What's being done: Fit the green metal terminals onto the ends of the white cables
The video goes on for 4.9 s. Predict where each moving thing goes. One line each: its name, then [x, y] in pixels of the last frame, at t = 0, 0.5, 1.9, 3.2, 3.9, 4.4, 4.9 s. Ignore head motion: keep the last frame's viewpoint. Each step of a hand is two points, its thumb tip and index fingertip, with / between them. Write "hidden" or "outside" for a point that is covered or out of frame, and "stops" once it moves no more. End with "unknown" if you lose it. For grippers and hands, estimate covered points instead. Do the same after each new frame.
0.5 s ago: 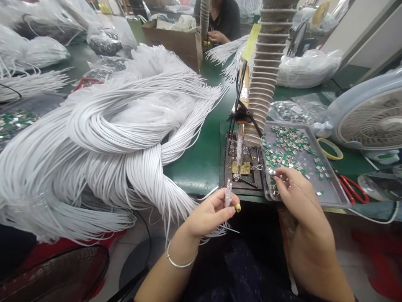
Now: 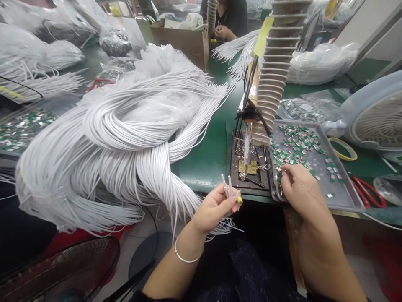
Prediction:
small bunch of white cables: [228, 191] [228, 187] [227, 183] [230, 175] stops
thin solder wire: [300, 182] [291, 200] [268, 195] stops
green metal terminal: hidden [268, 193] [245, 182] [249, 175] stops
left hand: [237, 197]/[236, 199] [243, 191]/[238, 194] [243, 185]/[239, 193] [245, 178]/[243, 176] stops
right hand: [285, 174]/[279, 170] [271, 188]/[268, 189] [264, 195]/[258, 180] [259, 190]/[251, 184] stops

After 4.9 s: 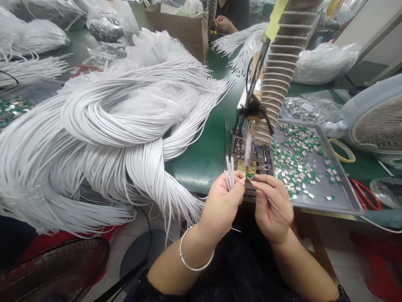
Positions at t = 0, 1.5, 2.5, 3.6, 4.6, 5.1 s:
small bunch of white cables: [230, 176] [234, 191] [232, 188] [229, 177] [227, 175] [228, 174]
thin solder wire: [269, 200] [271, 203] [271, 198] [271, 196] [268, 192] [268, 191]
green metal terminal: [249, 176] [250, 191] [247, 185] [246, 175] stops
left hand: [246, 178]/[244, 179] [247, 193]/[250, 198] [245, 192]/[243, 196] [244, 182]/[243, 186] [241, 181]/[240, 185] [242, 180]/[241, 184]

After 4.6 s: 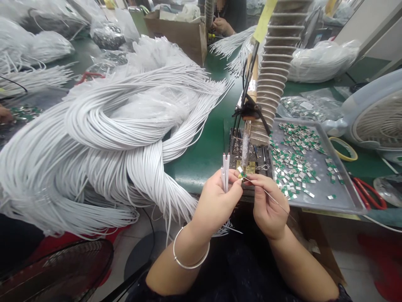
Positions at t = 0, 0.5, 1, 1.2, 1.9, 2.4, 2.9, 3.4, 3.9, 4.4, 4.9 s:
small bunch of white cables: [225, 175] [226, 175] [226, 180] [227, 183] [227, 181] [225, 177] [225, 178] [229, 191] stops
thin solder wire: [266, 192] [266, 191] [265, 195] [268, 196] [269, 198] [268, 194] [268, 196] [271, 207] [305, 201] [308, 190] [305, 186]
green metal terminal: [242, 173] [242, 173] [243, 177] [244, 178] [247, 180] [247, 177] [246, 177] [247, 191] hidden hidden hidden
left hand: [240, 181]/[238, 185] [240, 180]/[239, 184] [240, 184]/[239, 188] [242, 186]/[241, 189] [241, 182]/[243, 188] [239, 179]/[241, 185] [240, 179]/[241, 185] [241, 190]/[244, 197] [239, 199]/[239, 198] [234, 196]/[236, 193] [238, 196]/[236, 196]
right hand: [257, 188]/[249, 184] [257, 187]/[248, 182] [256, 191]/[248, 187] [258, 192]/[251, 189] [258, 191]/[250, 188] [256, 186]/[249, 182] [256, 187]/[248, 184] [260, 199]/[251, 195] [291, 191]/[281, 186] [283, 180]/[279, 176] [283, 179]/[279, 176]

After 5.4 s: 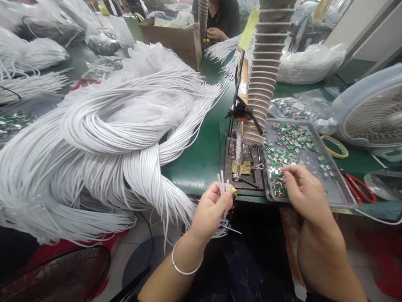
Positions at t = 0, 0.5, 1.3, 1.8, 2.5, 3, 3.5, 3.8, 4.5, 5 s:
small bunch of white cables: [222, 186] [225, 191] [228, 197] [228, 196] [230, 200] [230, 198] [224, 194] [222, 191] [221, 182] [221, 178]
thin solder wire: [304, 178] [273, 200] [266, 205] [264, 199] [265, 199] [269, 200] [269, 200] [271, 208] [265, 201] [264, 198]
green metal terminal: hidden [251, 194] [243, 202] [242, 204] [244, 206] [246, 199] [242, 190] [240, 187] [242, 180] [242, 177]
left hand: [232, 190]/[230, 191] [238, 192]/[238, 191] [240, 199]/[239, 204] [239, 197]/[240, 203] [243, 200]/[241, 205] [241, 198]/[240, 204] [238, 193]/[239, 202] [236, 191]/[234, 200] [236, 183]/[235, 189] [236, 179]/[233, 187]
right hand: [287, 174]/[281, 172] [257, 195]/[253, 199] [247, 197]/[244, 203] [244, 196]/[240, 199] [244, 196]/[244, 203] [250, 192]/[246, 197] [248, 192]/[246, 192] [261, 198]/[251, 183] [254, 194]/[246, 189] [252, 188]/[244, 183]

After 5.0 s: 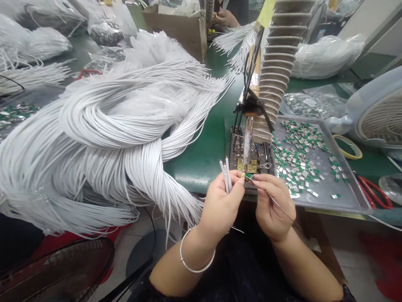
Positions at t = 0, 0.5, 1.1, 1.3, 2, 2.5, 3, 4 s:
small bunch of white cables: [227, 177] [226, 176] [225, 179] [227, 182] [231, 187] [230, 184] [227, 177] [224, 170]
thin solder wire: [273, 200] [273, 199] [271, 200] [272, 197] [269, 202] [276, 196] [275, 196] [270, 189]
green metal terminal: [249, 176] [249, 175] [247, 177] [249, 181] [249, 188] [248, 184] [246, 178] [243, 171]
left hand: [243, 178]/[240, 186] [245, 177]/[241, 186] [243, 180]/[239, 188] [244, 184]/[241, 189] [248, 192]/[246, 198] [247, 190]/[244, 195] [246, 183]/[242, 189] [242, 178]/[239, 185]
right hand: [259, 189]/[252, 184] [260, 189]/[252, 183] [259, 191]/[252, 185] [266, 191]/[259, 181] [257, 193]/[250, 187] [266, 194]/[262, 181] [263, 191]/[255, 187] [261, 186]/[252, 182]

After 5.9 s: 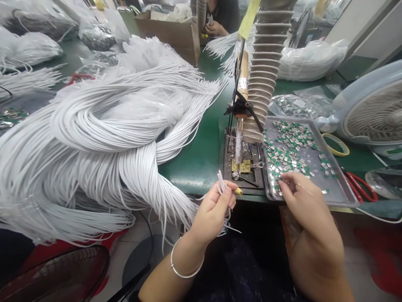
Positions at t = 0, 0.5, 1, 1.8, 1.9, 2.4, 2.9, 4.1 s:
small bunch of white cables: [222, 185] [225, 185] [225, 187] [225, 195] [225, 195] [224, 188] [224, 185] [220, 179]
thin solder wire: [304, 188] [305, 199] [276, 201] [271, 200] [271, 200] [272, 201] [268, 203] [263, 198]
green metal terminal: hidden hidden [251, 193] [243, 188] [243, 188] [241, 183] [243, 180] [241, 175]
left hand: [230, 188]/[236, 189] [236, 187]/[230, 189] [236, 187]/[236, 189] [242, 190]/[241, 199] [242, 191]/[240, 200] [241, 184]/[238, 185] [241, 182]/[239, 185] [240, 177]/[236, 177]
right hand: [281, 182]/[280, 180] [281, 188]/[278, 186] [256, 196]/[253, 192] [250, 194]/[247, 190] [249, 194]/[246, 190] [262, 199]/[258, 186] [257, 197]/[248, 191] [252, 189]/[243, 182]

